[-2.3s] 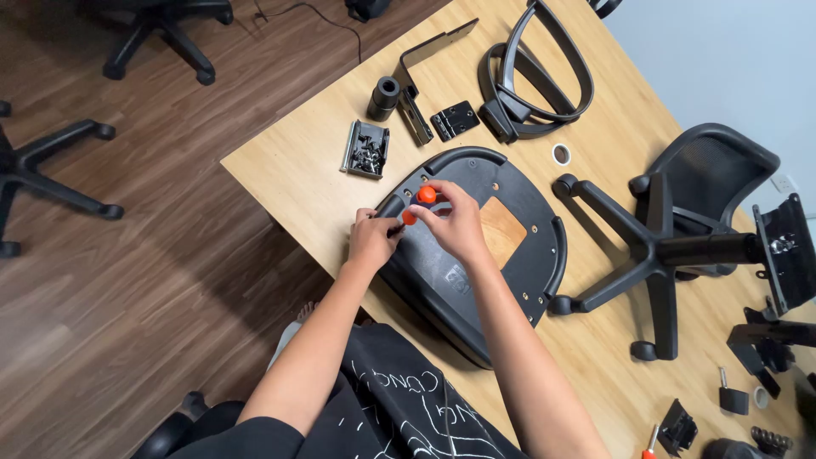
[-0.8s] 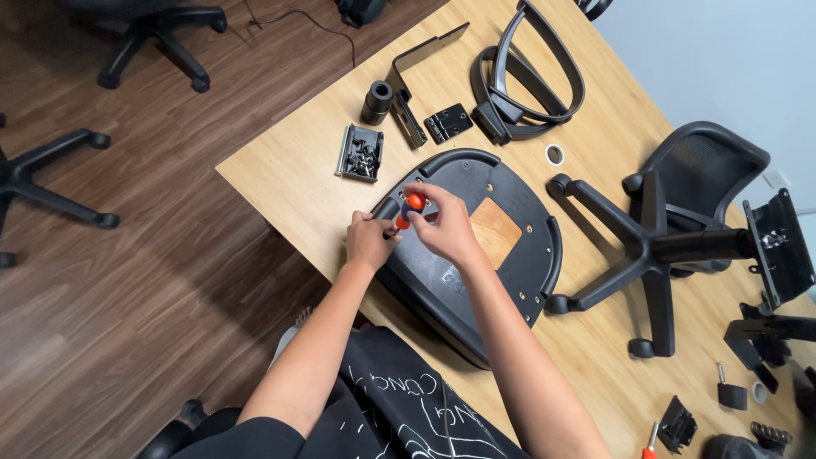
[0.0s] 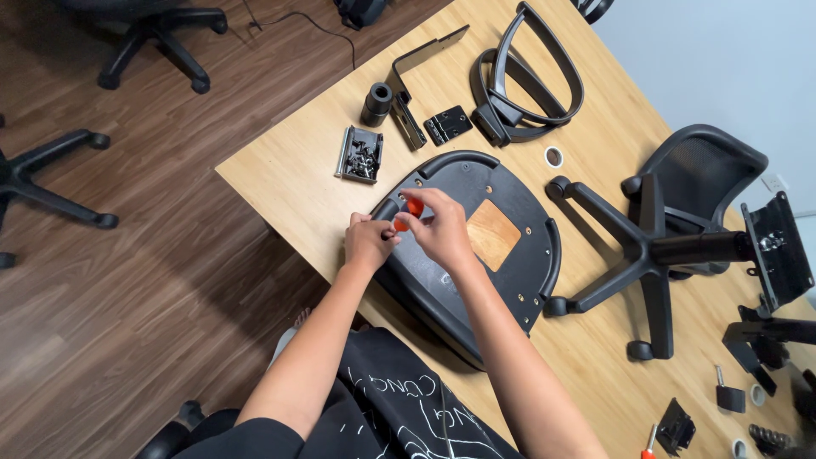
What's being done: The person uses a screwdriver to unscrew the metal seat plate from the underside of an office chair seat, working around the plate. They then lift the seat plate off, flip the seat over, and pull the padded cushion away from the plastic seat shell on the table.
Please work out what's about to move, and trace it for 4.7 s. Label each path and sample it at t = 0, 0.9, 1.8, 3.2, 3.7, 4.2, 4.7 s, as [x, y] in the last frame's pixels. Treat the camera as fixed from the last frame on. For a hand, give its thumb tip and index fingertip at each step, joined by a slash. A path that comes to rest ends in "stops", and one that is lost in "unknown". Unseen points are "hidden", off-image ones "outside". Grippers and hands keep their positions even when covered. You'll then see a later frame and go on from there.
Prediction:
right hand: [401, 214]/[403, 191] [398, 215]/[402, 194] [411, 210]/[416, 193] [405, 208]/[415, 190] [405, 210]/[410, 188] [405, 207]/[421, 197] [411, 202]/[428, 202]

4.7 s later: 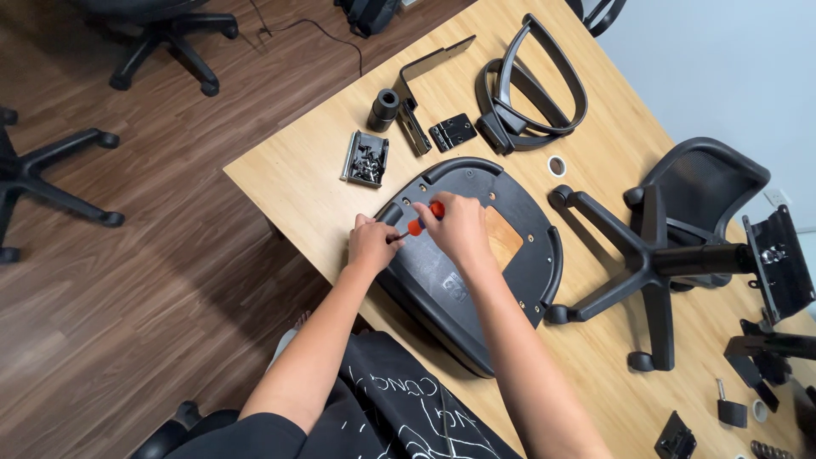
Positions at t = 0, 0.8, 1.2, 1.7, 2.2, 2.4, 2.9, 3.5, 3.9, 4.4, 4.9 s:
right hand: [416, 206]/[432, 206] [415, 204]/[431, 211] [421, 217]/[423, 199] [413, 215]/[424, 209] [409, 205]/[436, 213] [408, 212]/[428, 217] [414, 219]/[428, 205] [423, 227]/[416, 201] [413, 217]/[426, 207] [413, 198]/[440, 204] [421, 227]/[414, 202]

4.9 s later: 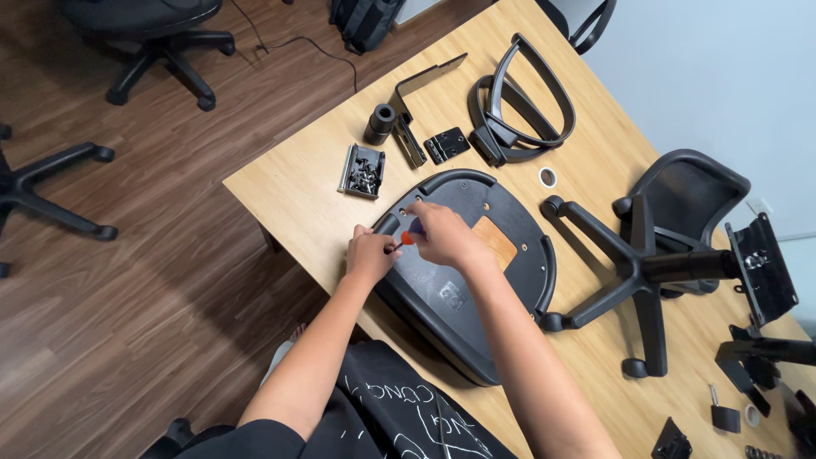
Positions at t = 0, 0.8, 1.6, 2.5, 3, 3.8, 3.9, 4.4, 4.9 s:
right hand: [416, 237]/[409, 213] [404, 223]/[427, 202] [410, 216]/[423, 213] [408, 235]/[404, 227] [412, 215]/[421, 212] [410, 226]/[415, 213] [419, 236]/[404, 211] [412, 213]/[427, 217] [404, 212]/[429, 207]

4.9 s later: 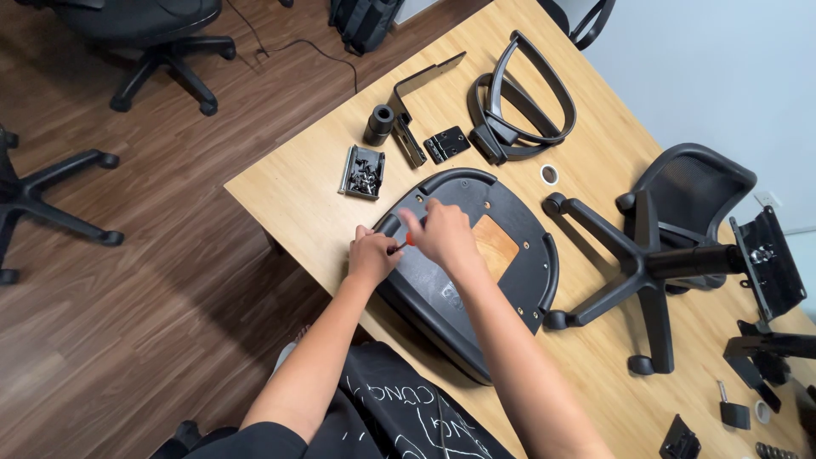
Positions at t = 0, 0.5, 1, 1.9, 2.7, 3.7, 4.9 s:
right hand: [404, 214]/[428, 208] [414, 244]/[410, 201] [418, 239]/[409, 216] [409, 241]/[412, 194] [412, 213]/[423, 215] [410, 239]/[403, 211] [428, 242]/[402, 212]

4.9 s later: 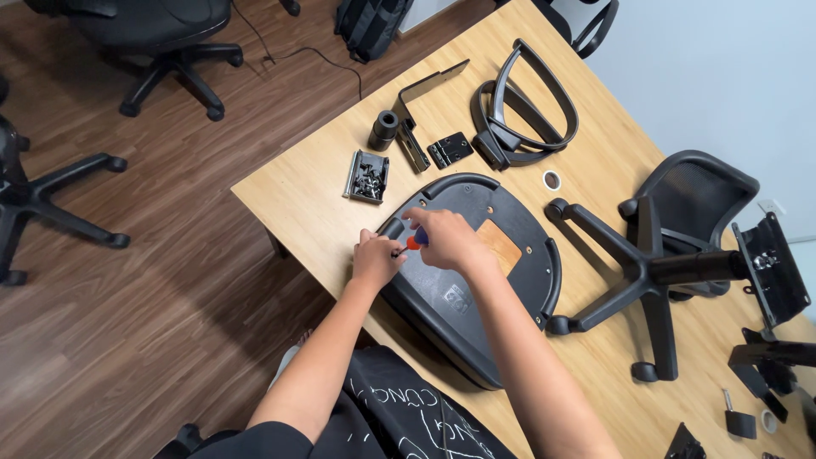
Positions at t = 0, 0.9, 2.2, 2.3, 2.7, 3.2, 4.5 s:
orange and blue screwdriver: [414, 242] [416, 240] [423, 240] [433, 240] [472, 249] [455, 245] [429, 214]
small black screw: [394, 255] [394, 255] [393, 256] [394, 256] [385, 245] hidden [356, 203]
left hand: [404, 260]/[401, 252] [404, 260]/[399, 254] [401, 259]/[400, 252] [402, 257]/[402, 250] [403, 236]/[399, 232] [385, 218]/[381, 223] [362, 205]/[360, 194]
right hand: [431, 247]/[406, 217] [408, 219]/[429, 223] [427, 240]/[434, 225] [439, 238]/[444, 228] [488, 243]/[486, 250] [478, 237]/[465, 253] [447, 209]/[438, 222]

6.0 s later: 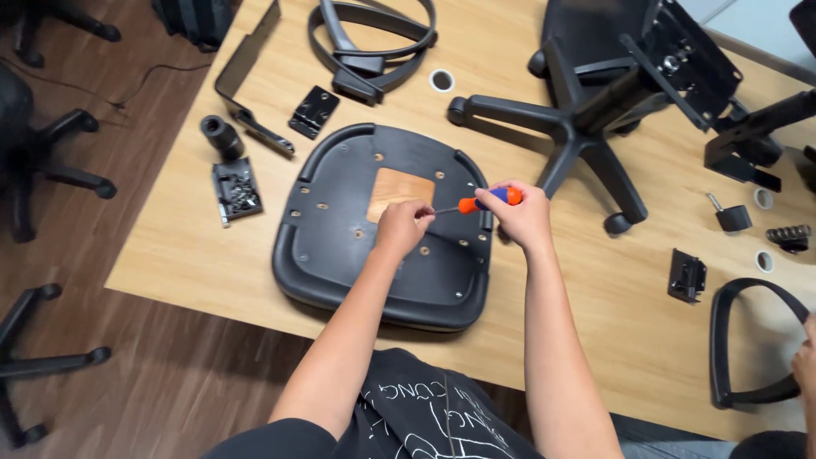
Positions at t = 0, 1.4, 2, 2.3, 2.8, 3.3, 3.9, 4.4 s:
orange and blue screwdriver: [473, 203] [511, 157] [506, 165] [503, 165] [501, 164] [503, 166] [508, 165] [511, 164]
left hand: [432, 218]/[430, 211] [477, 184]/[477, 180] stops
right hand: [479, 192]/[488, 197] [513, 150]/[529, 144] [506, 153]/[532, 160] [506, 152]/[521, 174] [501, 165]/[515, 161] [506, 150]/[524, 164] [512, 149]/[525, 169] [509, 154]/[527, 137]

